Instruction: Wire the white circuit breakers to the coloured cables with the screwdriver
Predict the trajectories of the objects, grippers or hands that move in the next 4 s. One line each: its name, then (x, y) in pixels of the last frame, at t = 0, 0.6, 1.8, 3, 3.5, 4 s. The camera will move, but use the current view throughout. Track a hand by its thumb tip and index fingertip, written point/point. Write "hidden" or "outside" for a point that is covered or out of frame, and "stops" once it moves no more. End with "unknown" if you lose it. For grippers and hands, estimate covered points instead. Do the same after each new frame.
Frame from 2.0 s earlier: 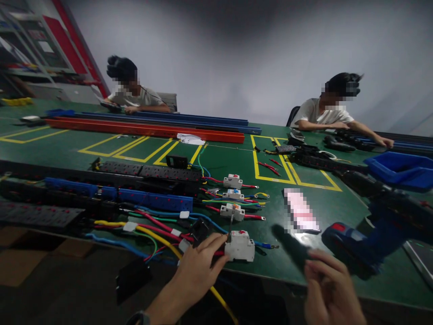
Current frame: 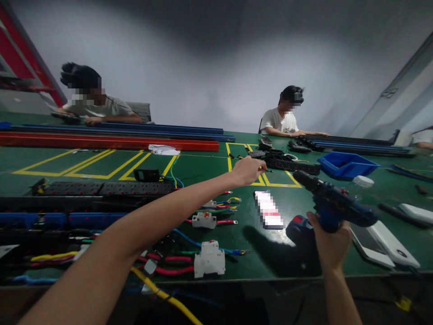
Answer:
left hand: (265, 169)/(265, 169) (284, 167)/(287, 169) (291, 172)/(292, 174) unknown
right hand: (313, 212)/(333, 212) (315, 214)/(325, 219) (313, 213)/(325, 220) (314, 214)/(323, 220) (319, 215)/(324, 220) (312, 213)/(323, 216)

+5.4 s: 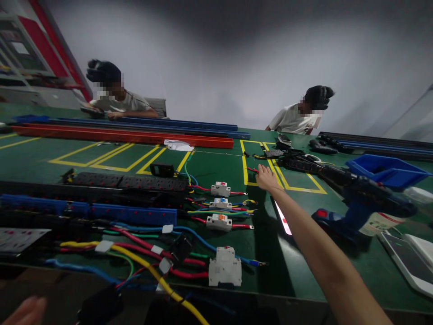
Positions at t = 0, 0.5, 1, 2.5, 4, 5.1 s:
white circuit breaker: (225, 268) (225, 268) (225, 268) (230, 277) (229, 273) (230, 273)
short red wire with ring terminal: (254, 171) (253, 176) (272, 223) (256, 286) (263, 268) (263, 268)
short red wire with ring terminal: (256, 170) (255, 174) (273, 216) (257, 277) (267, 251) (260, 286)
right hand: (256, 174)/(258, 167) (255, 179)/(259, 175) (276, 224)/(275, 232) (260, 280)/(258, 288) (271, 258)/(262, 254) (264, 283)/(264, 287)

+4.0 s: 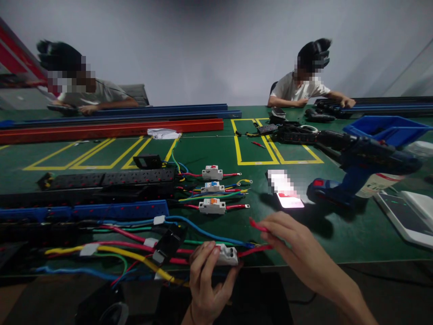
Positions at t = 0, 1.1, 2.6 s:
short red wire with ring terminal: (262, 228) (258, 261) (259, 257)
left hand: (230, 257)/(218, 248) (228, 258)/(218, 249) (235, 255)/(229, 245)
right hand: (266, 236)/(256, 233) (261, 260)/(261, 263) (265, 255)/(268, 256)

